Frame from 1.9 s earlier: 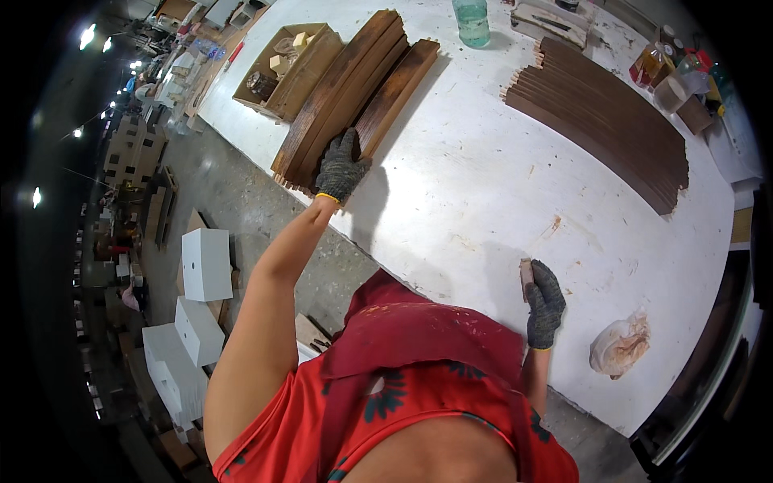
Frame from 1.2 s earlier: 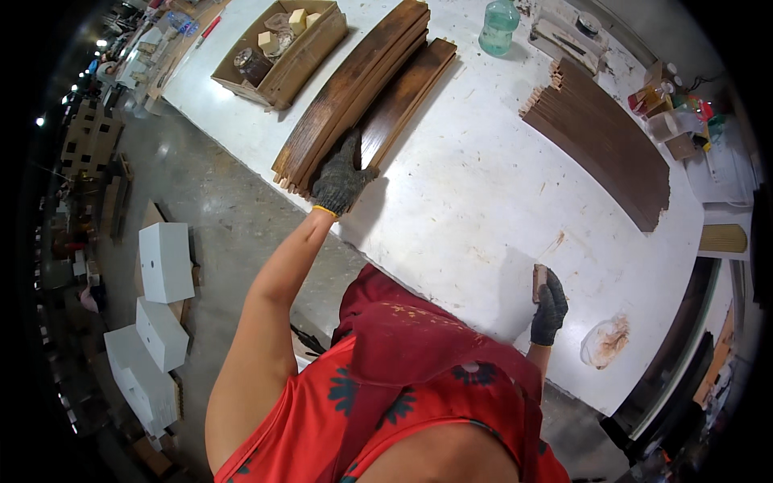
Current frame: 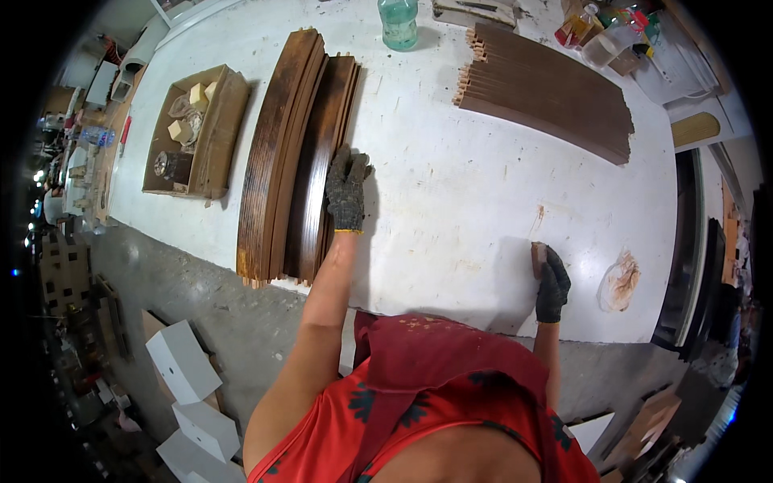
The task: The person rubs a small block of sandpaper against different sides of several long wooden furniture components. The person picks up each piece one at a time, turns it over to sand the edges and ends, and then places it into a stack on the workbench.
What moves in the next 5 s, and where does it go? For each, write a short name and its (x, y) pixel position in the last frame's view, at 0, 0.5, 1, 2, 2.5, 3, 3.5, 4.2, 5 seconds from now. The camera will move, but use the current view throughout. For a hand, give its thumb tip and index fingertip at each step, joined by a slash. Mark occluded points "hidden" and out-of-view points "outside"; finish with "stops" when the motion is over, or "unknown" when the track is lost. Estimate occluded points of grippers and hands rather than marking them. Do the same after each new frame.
small sanding block: (539, 258) (540, 262) (594, 216) (568, 211) (607, 229) (564, 251) (566, 274) (570, 276) (721, 267)
brown wooden slat with dowels: hidden hidden hidden hidden hidden (535, 186) (537, 189) (532, 209) (616, 175)
row of brown wooden slats: (550, 91) (550, 91) (556, 96) (544, 137) (566, 147) stops
left hand: (364, 161)/(352, 147) (367, 175)/(360, 156) (508, 126)/(514, 89) (564, 95)/(555, 83) (510, 189)/(535, 165) (486, 209)/(506, 187) (528, 206)/(540, 181) (514, 217)/(535, 189) (640, 199)/(645, 163)
right hand: (545, 267)/(546, 251) (550, 270)/(549, 254) (606, 228)/(598, 203) (584, 216)/(566, 193) (615, 240)/(617, 227) (577, 262)/(575, 247) (579, 283)/(572, 262) (584, 287)/(576, 260) (705, 278)/(739, 258)

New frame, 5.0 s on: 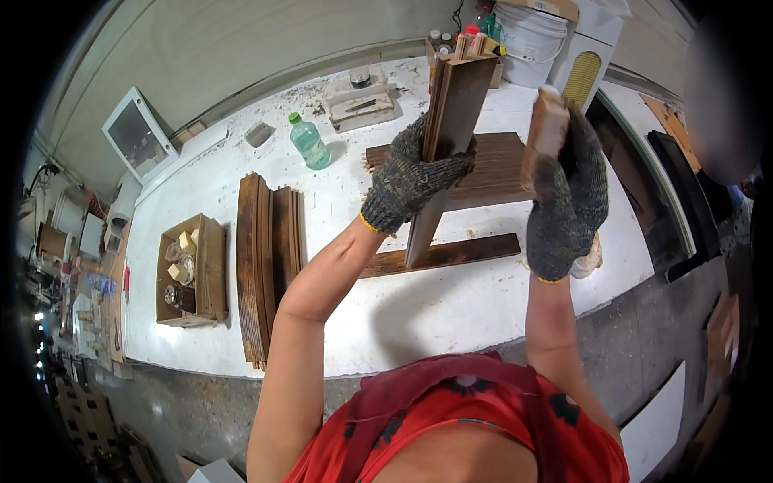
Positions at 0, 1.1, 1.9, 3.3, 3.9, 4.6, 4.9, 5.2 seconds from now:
small sanding block: (545, 135) (445, 63) (400, 128) (406, 268) (420, 73) (429, 259) (430, 263) (443, 280)
brown wooden slat with dowels: (442, 163) (426, 159) (397, 170) (330, 164) (381, 129) (379, 158) (391, 165) (397, 184)
left hand: (467, 163)/(462, 139) (449, 164)/(437, 129) (360, 133)/(404, 143) (270, 109)/(311, 110) (350, 91)/(352, 81) (330, 84)/(335, 82) (381, 144)/(376, 130) (394, 178)/(392, 179)
right hand: (534, 156)/(560, 112) (456, 86)/(462, 46) (416, 166)/(412, 87) (413, 277)/(403, 263) (421, 95)/(421, 65) (438, 266)/(428, 254) (439, 274)/(426, 261) (449, 291)/(437, 280)

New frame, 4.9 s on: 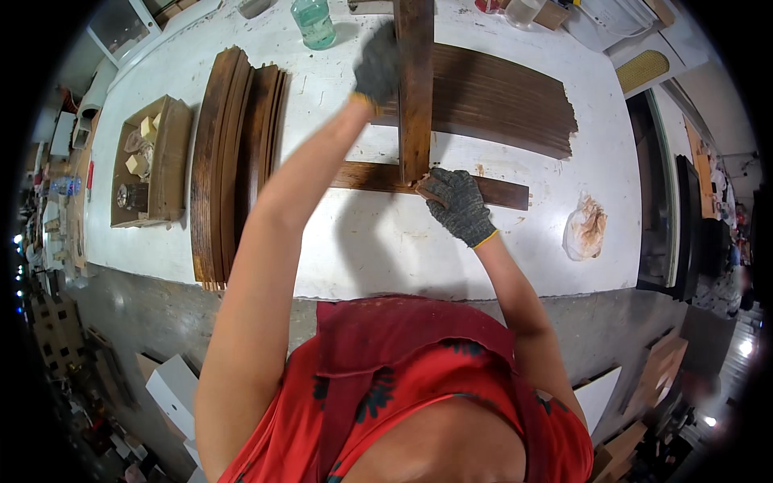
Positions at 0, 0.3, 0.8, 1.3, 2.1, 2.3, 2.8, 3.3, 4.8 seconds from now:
small sanding block: (426, 188) (435, 213) (468, 213) (435, 210) (476, 213) (468, 193) (467, 253) (440, 186) (412, 203)
brown wooden slat with dowels: (415, 66) (413, 89) (423, 123) (423, 124) (421, 123) (423, 129) (422, 131) (420, 115) (410, 118)
left hand: (412, 38)/(409, 21) (412, 82)/(408, 82) (422, 134)/(435, 135) (431, 141)/(439, 147) (426, 139)/(436, 145) (421, 138)/(431, 142) (422, 133)/(435, 141) (414, 139)/(424, 143) (392, 145)/(414, 138)
right hand: (432, 203)/(422, 186) (439, 226)/(429, 211) (473, 220)/(471, 204) (439, 230)/(431, 216) (469, 227)/(461, 210) (464, 202)/(467, 180) (469, 257)/(467, 230) (436, 198)/(434, 176) (421, 228)/(405, 211)

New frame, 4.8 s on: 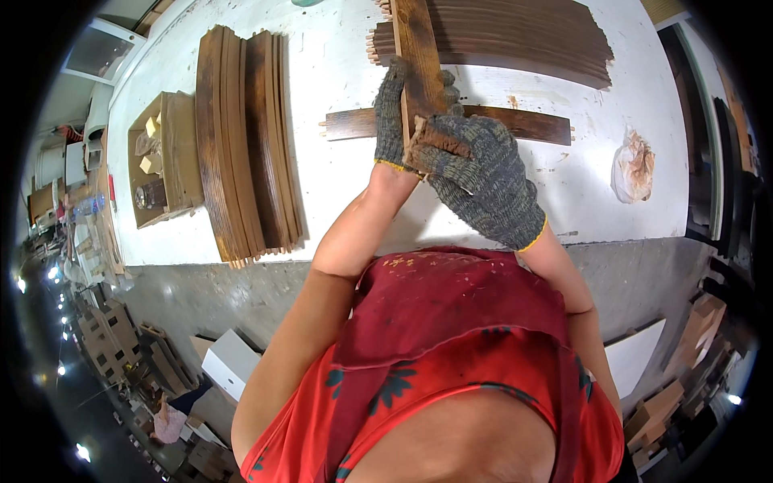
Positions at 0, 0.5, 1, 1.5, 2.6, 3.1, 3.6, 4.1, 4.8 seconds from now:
small sanding block: (435, 145) (451, 155) (398, 74) (472, 27) (566, 133) (582, 139) (596, 144) (602, 160) (628, 117)
brown wooden slat with dowels: (418, 51) (414, 59) (397, 108) (322, 125) (262, 128) stops
brown wooden slat with dowels: (452, 122) (452, 122) (452, 122) (452, 122) (452, 122) (452, 122) (456, 120) (500, 81) (471, 57)
left hand: (404, 83)/(430, 73) (391, 88)/(427, 85) (366, 160)/(399, 161) (337, 208)/(327, 184) (284, 190)/(268, 170) (276, 179)/(274, 159) (484, 148)/(492, 105) (531, 115)/(537, 61) (483, 122)/(481, 39)
right hand: (450, 173)/(427, 155) (462, 187)/(448, 162) (404, 94)/(388, 77) (469, 22)/(471, 18) (572, 138)/(573, 123) (591, 144)/(590, 129) (610, 153)/(600, 135) (601, 164)/(603, 151) (599, 125)/(659, 105)

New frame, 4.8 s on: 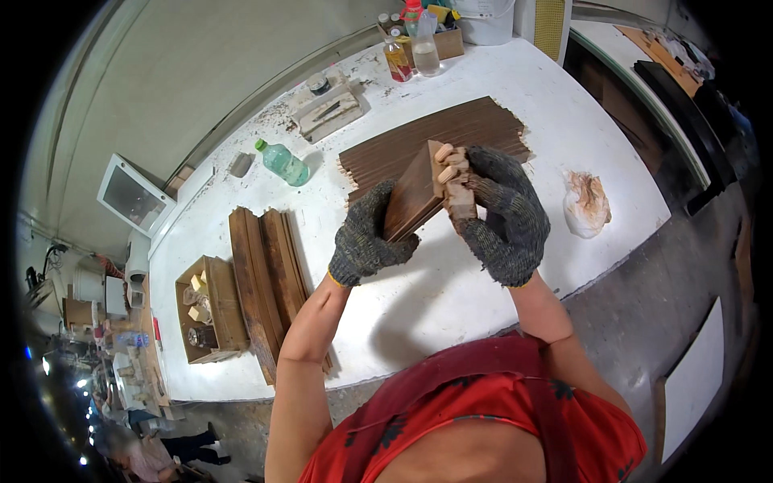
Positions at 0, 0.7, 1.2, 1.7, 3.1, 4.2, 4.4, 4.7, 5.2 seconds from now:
small sanding block: (460, 193) (449, 149) (436, 136) (448, 141) (365, 245) (332, 154) (380, 230) (394, 246) (450, 290)
brown wooden slat with dowels: (408, 199) (371, 186) (397, 172) (380, 166) (290, 166) (326, 145) (324, 157) (325, 157) (398, 207)
left hand: (416, 244)/(398, 188) (374, 208)/(361, 165) (403, 204)/(386, 141) (388, 200)/(372, 148) (235, 141)/(254, 129) (293, 129)/(289, 116) (274, 132)/(277, 120) (278, 128)/(279, 118) (393, 216)/(401, 219)
right hand: (454, 209)/(464, 172) (460, 161)/(453, 120) (431, 152)/(441, 109) (435, 169)/(439, 109) (374, 251)/(363, 245) (345, 167)/(331, 155) (391, 240)/(377, 232) (400, 252)/(392, 248) (455, 293)/(445, 282)

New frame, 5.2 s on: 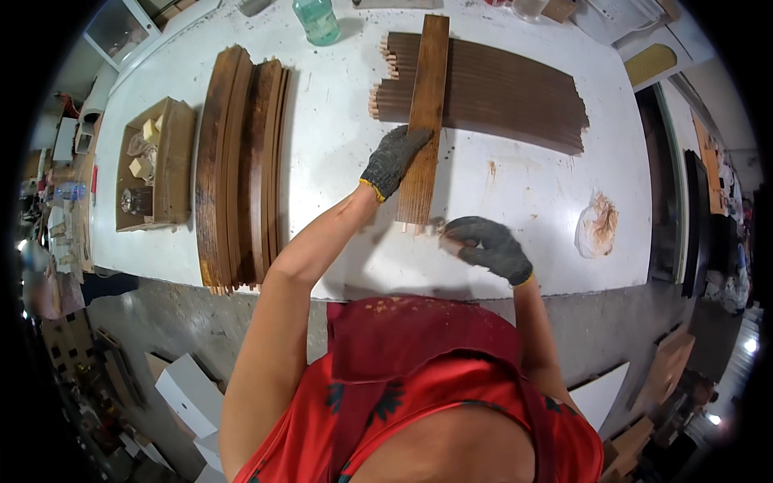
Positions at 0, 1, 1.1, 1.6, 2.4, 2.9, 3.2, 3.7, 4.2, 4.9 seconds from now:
small sanding block: (453, 242) (477, 228) (480, 229) (476, 234) (467, 233) (478, 228) (491, 194) (455, 251) (457, 214) (460, 225)
brown wooden slat with dowels: (426, 121) (437, 129) (436, 129) (439, 134) (428, 131) (428, 133) (424, 128) (430, 135) (428, 131) (423, 131)
left hand: (426, 131)/(429, 137) (440, 144)/(437, 146) (440, 143)/(440, 147) (441, 151)/(455, 153) (429, 150)/(443, 150) (430, 150)/(445, 152) (418, 139)/(438, 146) (428, 154)/(438, 157) (427, 150)/(437, 154) (412, 145)/(434, 143)
right hand: (457, 248)/(450, 230) (474, 233)/(472, 219) (479, 232)/(481, 216) (478, 249)/(481, 227) (470, 245)/(463, 228) (480, 241)/(468, 227) (493, 205)/(498, 175) (454, 265)/(442, 242) (450, 222)/(447, 195) (454, 245)/(462, 216)

